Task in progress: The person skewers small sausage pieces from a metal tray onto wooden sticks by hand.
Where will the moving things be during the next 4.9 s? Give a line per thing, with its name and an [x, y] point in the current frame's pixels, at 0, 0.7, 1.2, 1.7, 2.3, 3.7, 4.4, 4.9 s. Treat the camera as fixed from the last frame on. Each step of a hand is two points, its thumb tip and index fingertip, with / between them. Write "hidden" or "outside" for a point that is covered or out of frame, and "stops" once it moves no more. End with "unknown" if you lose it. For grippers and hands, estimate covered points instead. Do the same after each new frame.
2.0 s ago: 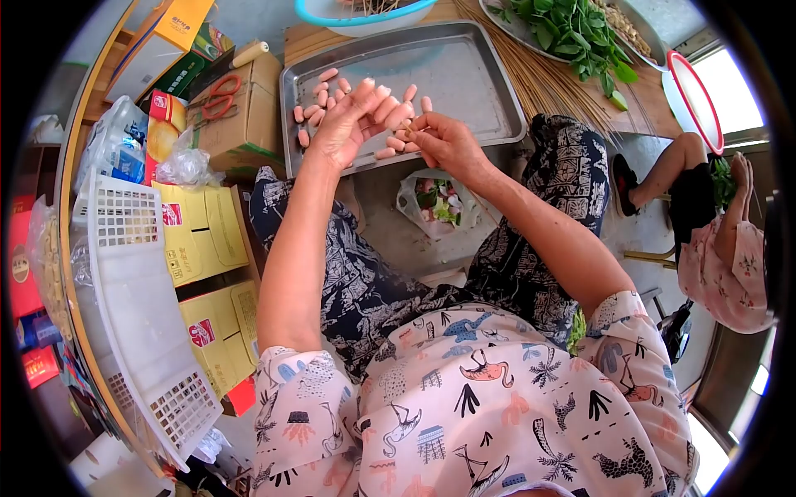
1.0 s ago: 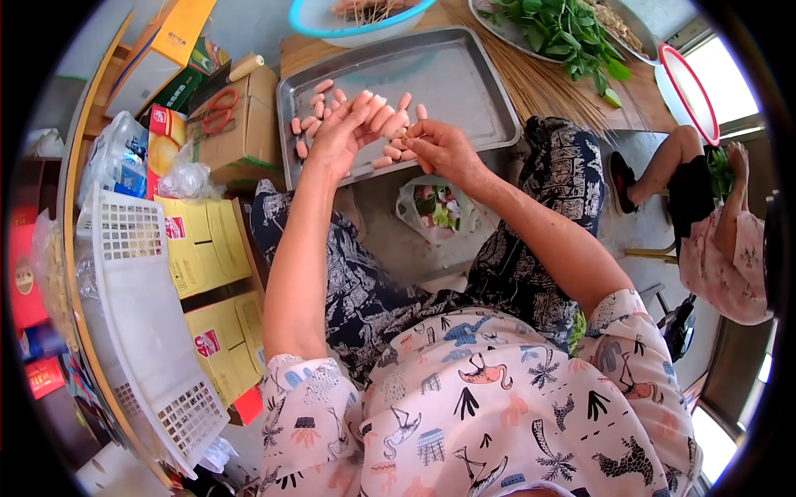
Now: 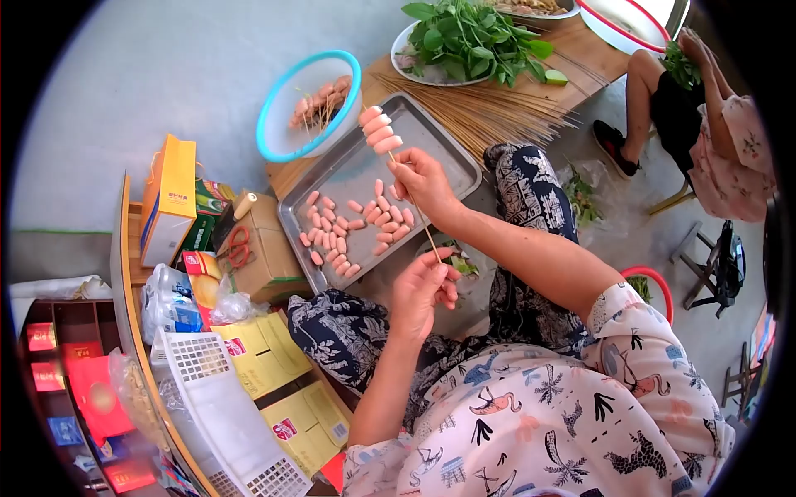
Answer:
wooden skewer loaded with sausages: [387, 143] [302, 115] [299, 92] [312, 105] stops
thin wooden skewer: hidden hidden hidden hidden hidden [511, 169] [352, 258] [384, 174]
left hand: [443, 265]/[449, 254] [337, 209]/[344, 201] [297, 126]/[304, 124] [305, 132]/[306, 136] [306, 241]/[308, 235] [317, 222]/[324, 217] [295, 229]/[308, 219] [357, 233]/[353, 221]
right hand: [393, 163]/[395, 170] [397, 176]/[387, 179] [394, 183]/[388, 192] [392, 179]/[388, 188] [512, 101]/[509, 103] [520, 174]/[519, 180] [370, 273]/[376, 276] [377, 173]/[377, 180]

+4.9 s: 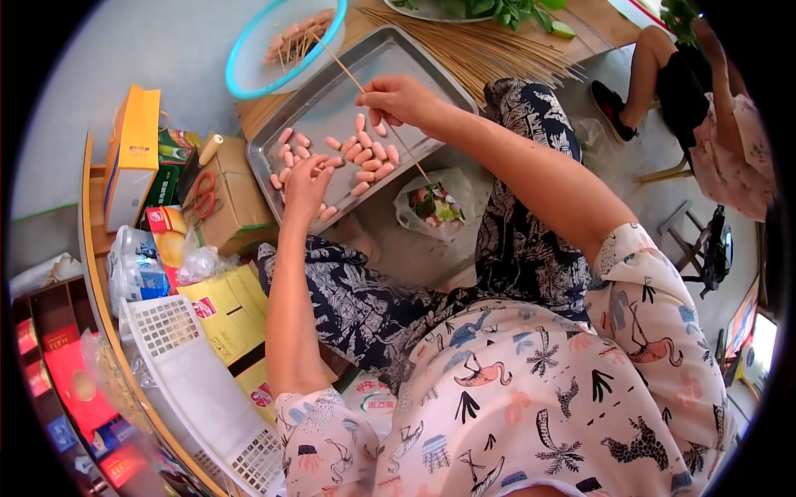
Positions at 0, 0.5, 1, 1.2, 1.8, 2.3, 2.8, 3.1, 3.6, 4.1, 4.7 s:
thin wooden skewer: [371, 102] [379, 86] [363, 92] [361, 102] [372, 106] [367, 104] [372, 107] [376, 124] [384, 131] [353, 199] [352, 190]
pile of small pink sausages: [333, 164] [327, 163] [337, 175] [339, 174] [346, 173] [351, 175] [346, 173] [350, 166] stops
left hand: [334, 172]/[330, 158] [376, 148]/[375, 145] [300, 134]/[291, 131] [306, 142]/[300, 134] [294, 172]/[293, 165] [311, 123]/[307, 113] [318, 148]/[318, 135] [331, 175]/[330, 157] [344, 155]/[335, 140] [263, 174]/[272, 162] [266, 170]/[273, 160]
right hand: [362, 100]/[361, 108] [375, 88]/[373, 96] [368, 101]/[366, 110] [366, 109]/[367, 118] [379, 113]/[376, 121] [373, 110]/[373, 118] [375, 112]/[372, 119] [382, 132]/[380, 139] [387, 138]/[388, 142] [363, 203]/[360, 210] [361, 191]/[361, 201]

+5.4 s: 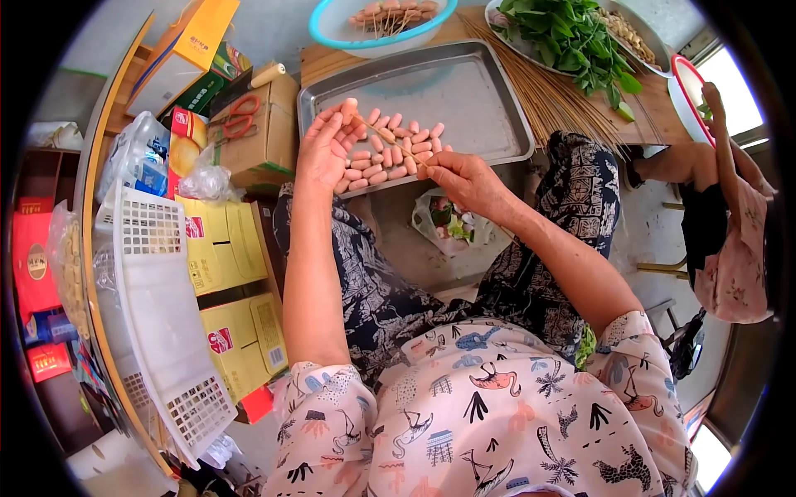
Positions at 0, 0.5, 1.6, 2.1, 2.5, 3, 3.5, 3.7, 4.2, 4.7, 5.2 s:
thin wooden skewer: [420, 164] [419, 164] [440, 153] [425, 166] stops
small pink sausage: [350, 111] [346, 110] [339, 112] [341, 112] [350, 111] [350, 111] [349, 111] [349, 112] [348, 112] [353, 113] [365, 115]
right hand: [432, 168]/[426, 177] [431, 171]/[426, 180] [447, 148]/[429, 146] [430, 169]/[416, 157] stops

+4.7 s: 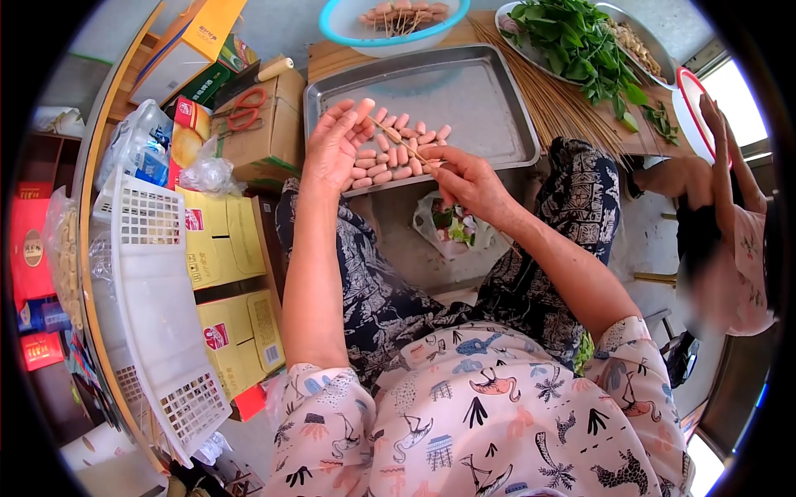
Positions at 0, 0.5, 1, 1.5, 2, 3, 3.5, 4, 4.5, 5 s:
thin wooden skewer: [433, 166] [432, 166] [433, 157] [458, 145] [457, 155] [431, 170] [430, 170] [429, 169] [430, 169] [433, 160]
small pink sausage: [363, 111] [376, 113] [408, 126] [437, 112] [435, 121] [410, 151] [410, 149] [410, 147] [410, 146] [411, 137]
small pink sausage: hidden hidden hidden hidden hidden [365, 117] [368, 118] [372, 118] [381, 121] [401, 127]
left hand: [352, 114]/[352, 104] [365, 117]/[362, 105] [400, 122]/[398, 113] [383, 169]/[382, 165] [389, 176]/[383, 172] [355, 118]/[365, 118] [362, 117]/[368, 115] [365, 118]/[374, 111] [382, 112]/[393, 119] [394, 115]/[406, 128]
right hand: [436, 169]/[422, 154] [434, 168]/[424, 157] [433, 156]/[422, 145] [457, 139]/[446, 128] [456, 150]/[445, 142] [436, 174]/[428, 170] [436, 171]/[427, 167] [436, 170]/[425, 162] [435, 170]/[425, 160] [437, 162]/[426, 153]

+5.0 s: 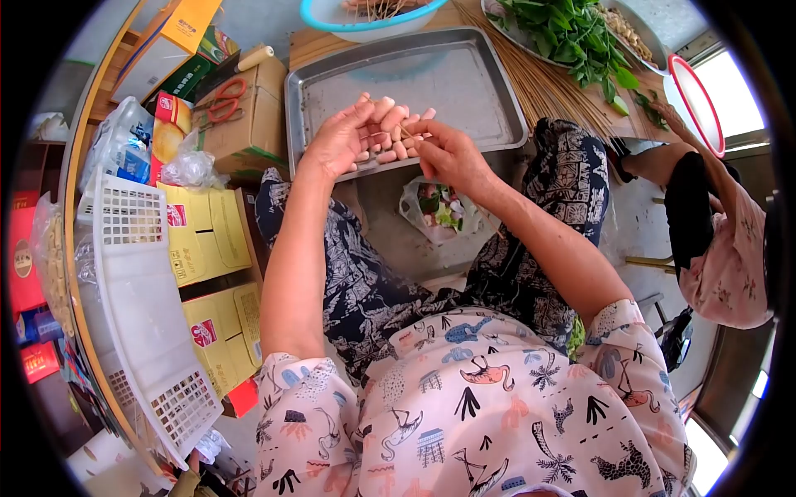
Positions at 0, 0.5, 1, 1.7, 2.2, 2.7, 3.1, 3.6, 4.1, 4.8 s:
thin wooden skewer: [415, 143] [432, 135] [436, 135] [417, 150] [416, 151] [415, 151] [415, 151] [416, 150] stops
small pink sausage: [393, 119] [411, 105] [415, 106] [397, 128] stops
small pink sausage: [382, 109] [401, 95] [405, 96] [387, 120] stops
small pink sausage: hidden hidden hidden [353, 104] [354, 102] [350, 100] [351, 100] [353, 100] [358, 101] [372, 107]
left hand: [374, 97]/[387, 110] [387, 151]/[385, 147] [394, 158]/[388, 152] [353, 103]/[353, 100] [345, 103]/[345, 99] [342, 102]/[345, 97] [342, 101]/[352, 98] [341, 99]/[353, 97] [355, 96]/[372, 107] [363, 95]/[378, 110]
right hand: [420, 145]/[409, 136] [436, 134]/[423, 126] [436, 133]/[427, 124] [422, 151]/[413, 147] [418, 154]/[407, 146] stops

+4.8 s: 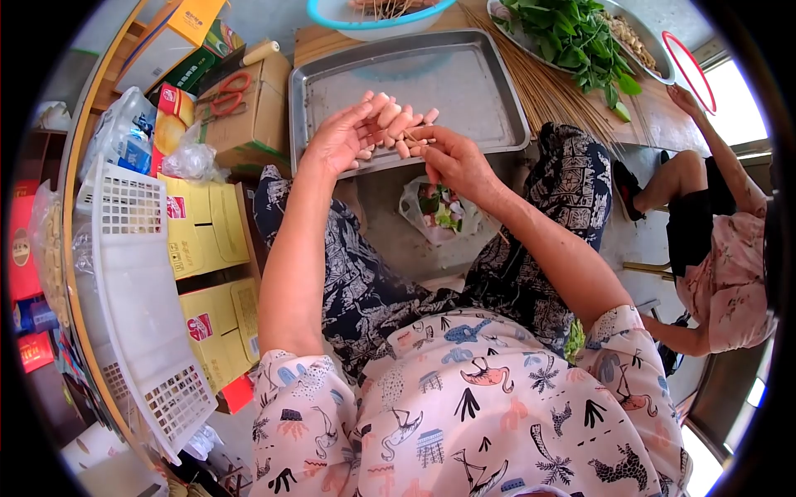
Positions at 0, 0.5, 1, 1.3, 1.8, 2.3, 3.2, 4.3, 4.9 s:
thin wooden skewer: [420, 144] [415, 146] [417, 148] [418, 148] [418, 144] [417, 143] [418, 146] [436, 140] [424, 154]
small pink sausage: [388, 114] [375, 108] [377, 110] [381, 112] [381, 107] [382, 108] [388, 116] [404, 106] [388, 124]
small pink sausage: [377, 104] [363, 98] [365, 99] [366, 98] [370, 98] [371, 98] [380, 108] [395, 97] [377, 116]
left hand: [369, 92]/[383, 108] [366, 92]/[377, 99] [370, 102]/[371, 96] [372, 102]/[371, 96] [370, 94]/[377, 98] [373, 95]/[379, 101] [383, 102]/[389, 108] [349, 165]/[354, 150] [337, 113]/[345, 110]
right hand: [419, 148]/[415, 146] [419, 151]/[408, 146] [420, 152]/[411, 153] [421, 153]/[413, 152] [420, 150]/[410, 150] [420, 150]/[410, 149] [424, 152]/[414, 153] [437, 142]/[426, 143] [430, 159]/[418, 162]

